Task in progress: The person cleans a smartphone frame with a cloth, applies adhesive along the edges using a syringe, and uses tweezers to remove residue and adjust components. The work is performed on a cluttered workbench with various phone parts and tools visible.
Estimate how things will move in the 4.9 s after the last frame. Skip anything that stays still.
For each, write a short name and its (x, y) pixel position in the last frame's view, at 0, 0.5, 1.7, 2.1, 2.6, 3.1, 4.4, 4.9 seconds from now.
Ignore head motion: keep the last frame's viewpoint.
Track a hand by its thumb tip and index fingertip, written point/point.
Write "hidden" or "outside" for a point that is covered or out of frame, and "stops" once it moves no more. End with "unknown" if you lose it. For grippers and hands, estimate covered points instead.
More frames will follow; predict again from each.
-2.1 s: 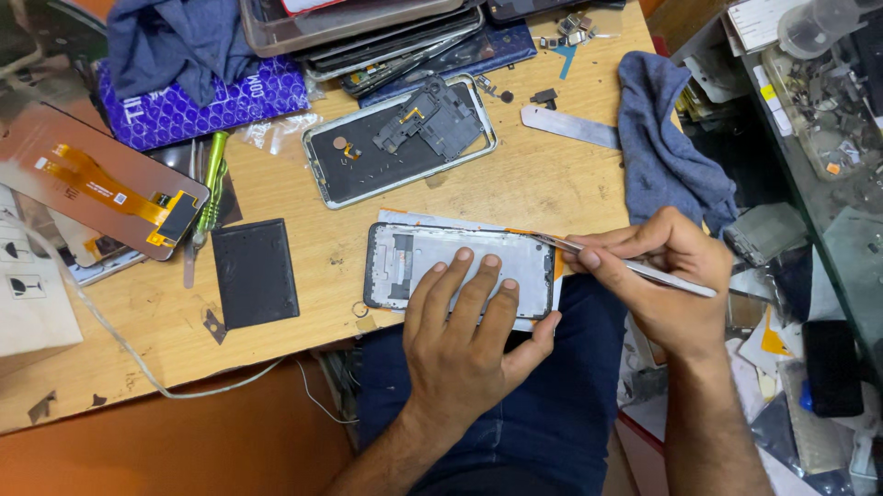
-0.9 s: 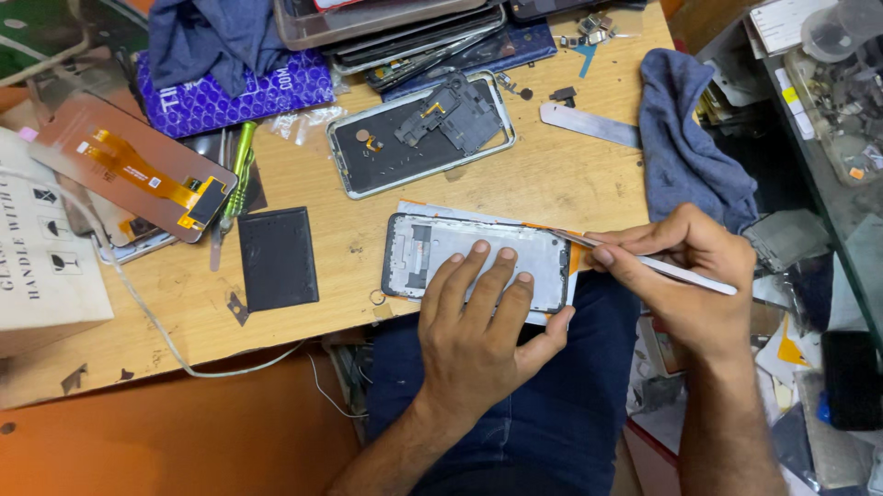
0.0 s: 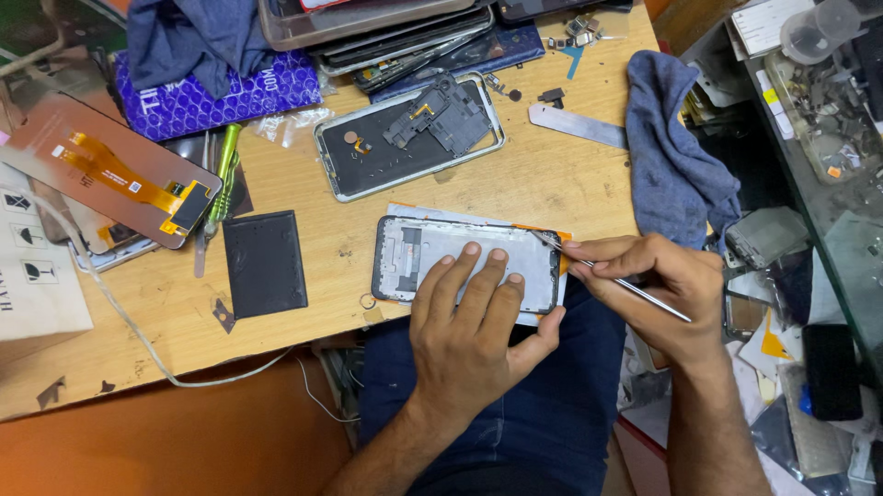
metal tweezers: (611, 277) (611, 273) (619, 267) (613, 270) (607, 294) (605, 288) (514, 171) (514, 171)
blue-grey cleaning cloth: (673, 154) (673, 154) (673, 154) (673, 154) (673, 154) (673, 154) (673, 154) (868, 224)
left hand: (556, 316)/(514, 287) (555, 315)/(513, 288) (554, 313)/(515, 285) (557, 313)/(515, 283) (557, 314)/(515, 285) (559, 322)/(516, 286) (532, 314)/(513, 276) (533, 317)/(513, 277)
right hand: (582, 272)/(602, 269) (583, 267)/(604, 270) (587, 264)/(608, 266) (584, 264)/(607, 265) (571, 273)/(598, 284) (571, 269)/(599, 282) (585, 163)/(599, 145) outside

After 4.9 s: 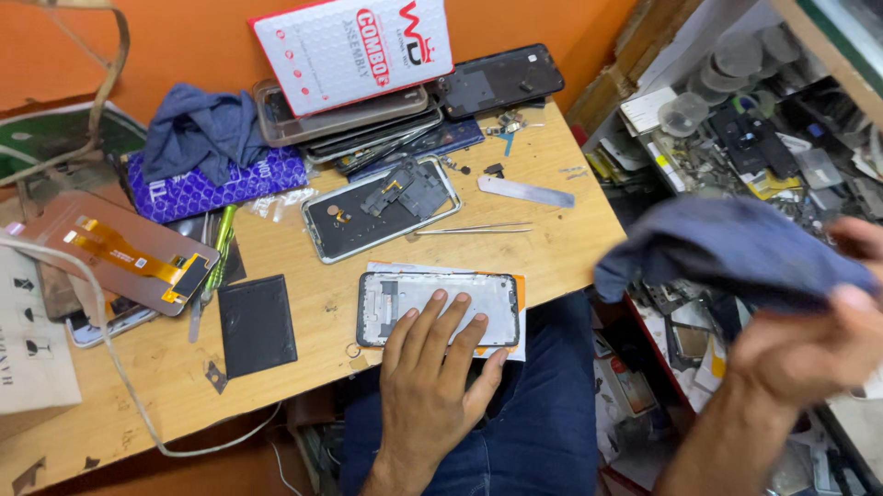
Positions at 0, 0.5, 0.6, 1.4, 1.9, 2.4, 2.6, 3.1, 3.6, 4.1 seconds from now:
blue-grey cleaning cloth: (731, 251) (541, 288) (536, 280) (520, 278) (526, 288) (541, 288) (547, 288) hidden hidden hidden
right hand: (796, 275)/(772, 261) (527, 297)/(526, 277) (517, 290)/(521, 272) (495, 286)/(505, 271) (497, 287)/(502, 275) (501, 297)/(501, 282) (527, 291)/(523, 271) (477, 291)/(475, 275) (478, 285)/(465, 270) (471, 287)/(468, 276)

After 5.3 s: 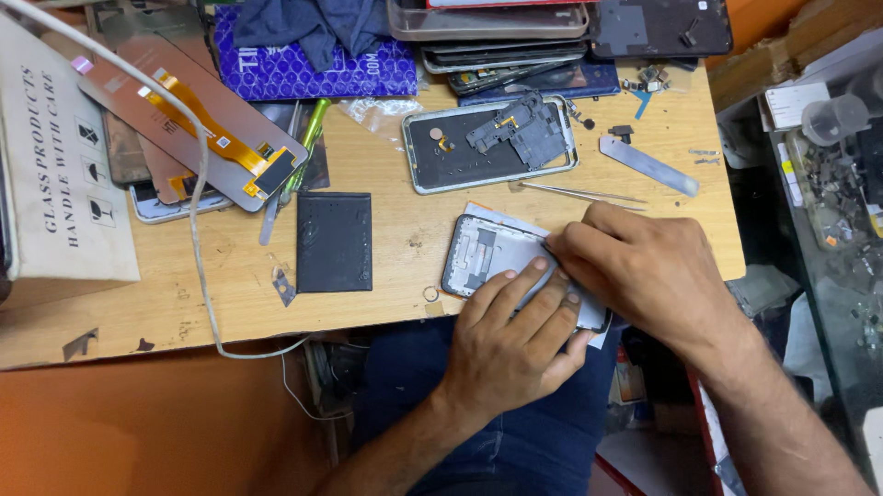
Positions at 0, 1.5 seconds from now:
left hand: (582, 334)/(570, 302) (567, 300)/(556, 269)
right hand: (548, 255)/(553, 239) (636, 379)/(651, 375)

